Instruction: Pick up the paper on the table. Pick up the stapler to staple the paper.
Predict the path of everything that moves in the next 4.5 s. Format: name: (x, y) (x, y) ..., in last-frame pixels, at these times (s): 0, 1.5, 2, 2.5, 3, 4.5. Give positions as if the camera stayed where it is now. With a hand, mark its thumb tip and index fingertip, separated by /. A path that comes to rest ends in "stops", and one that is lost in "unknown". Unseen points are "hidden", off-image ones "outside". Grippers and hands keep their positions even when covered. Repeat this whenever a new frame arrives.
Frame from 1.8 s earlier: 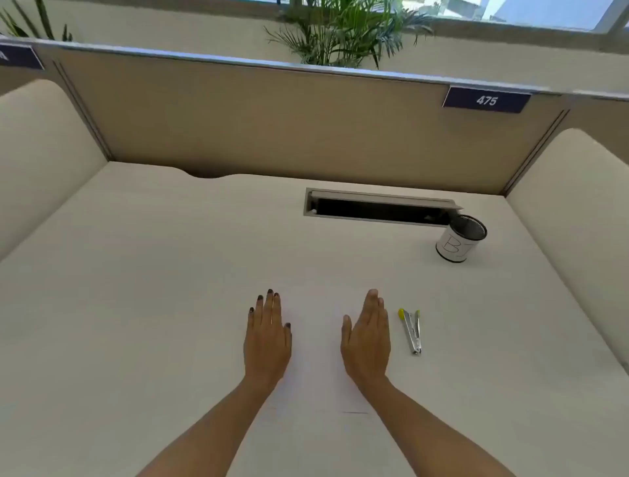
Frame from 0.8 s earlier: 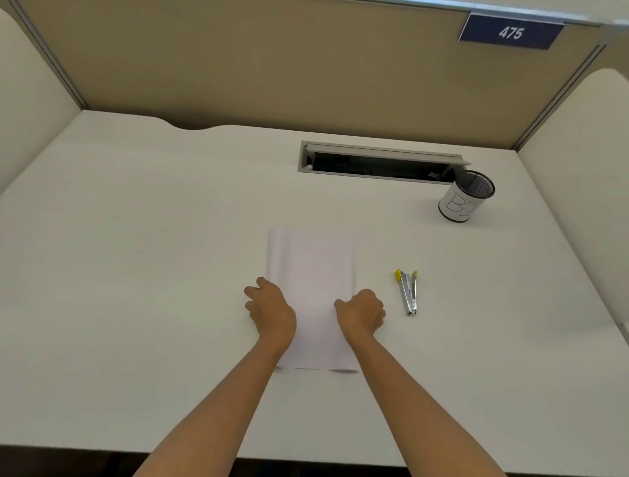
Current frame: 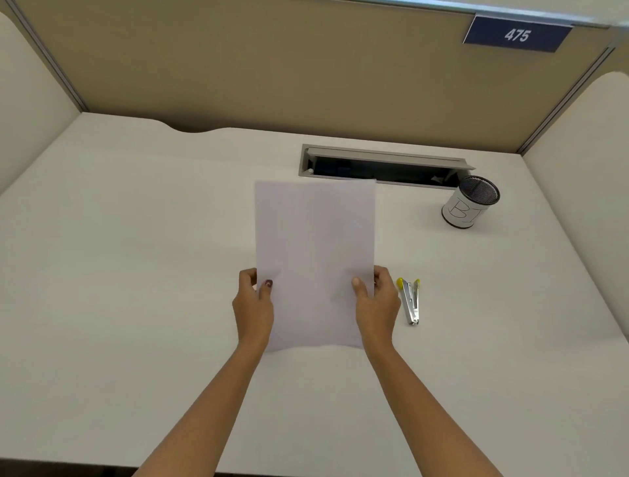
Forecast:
white paper sheets: (316, 266) (310, 269) (307, 279) (294, 276) (289, 267) (291, 272)
silver and yellow stapler: (411, 301) (411, 301) (409, 297) (408, 293) (378, 303) (392, 338)
left hand: (264, 278)/(261, 274) (265, 262)/(269, 259) (273, 293)/(271, 274) (264, 292)/(260, 275) (258, 284)/(254, 267) (255, 287)/(253, 266)
right hand: (356, 280)/(362, 272) (356, 278)/(355, 270) (392, 273)/(390, 268) (400, 295)/(414, 294) (380, 297)/(370, 292) (374, 325)/(371, 341)

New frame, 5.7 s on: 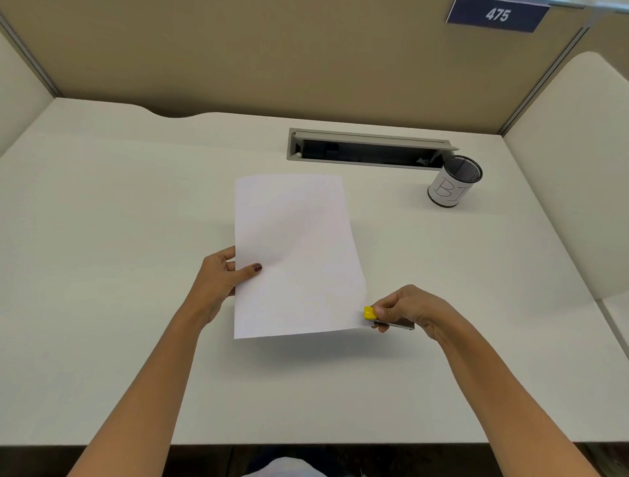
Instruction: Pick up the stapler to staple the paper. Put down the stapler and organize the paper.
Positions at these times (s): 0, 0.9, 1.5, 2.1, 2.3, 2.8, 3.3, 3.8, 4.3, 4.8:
white paper sheets: (296, 253) (294, 247) (294, 247) (293, 247) (293, 246) (315, 216) (331, 222) (327, 201) (316, 235) (309, 271)
silver and yellow stapler: (389, 319) (405, 296) (399, 303) stops
left hand: (261, 266)/(257, 246) (258, 262)/(255, 242) (261, 262)/(256, 243) (262, 262)/(256, 244) (263, 261)/(259, 245) (261, 226)/(210, 202) (308, 210)/(314, 205) (283, 190)/(287, 209) (259, 225)/(263, 217) (263, 274)/(258, 255)
right hand: (370, 312)/(368, 318) (393, 288)/(396, 288) (390, 305)/(397, 295) (365, 290)/(366, 291) (374, 273)/(375, 269) (403, 192)/(395, 188) (377, 151)/(364, 145) (367, 231)/(377, 217) (369, 247)/(373, 245) (360, 276)/(358, 274)

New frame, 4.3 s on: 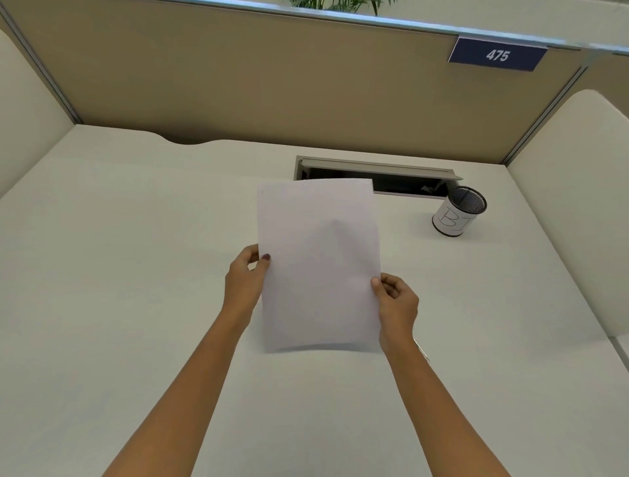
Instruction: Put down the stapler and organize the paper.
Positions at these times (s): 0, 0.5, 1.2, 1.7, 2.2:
white paper sheets: (319, 266) (312, 300) (316, 302) stops
silver and yellow stapler: (417, 344) (417, 344) (417, 344) (403, 324) (384, 293)
left hand: (264, 255)/(268, 246) (266, 303)/(261, 283) (271, 304)/(260, 282) (282, 312)/(269, 288) (282, 312)/(268, 289)
right hand: (373, 279)/(377, 277) (363, 307)/(361, 304) (372, 317)/(372, 299) (397, 329)/(408, 317) (379, 295)/(392, 294)

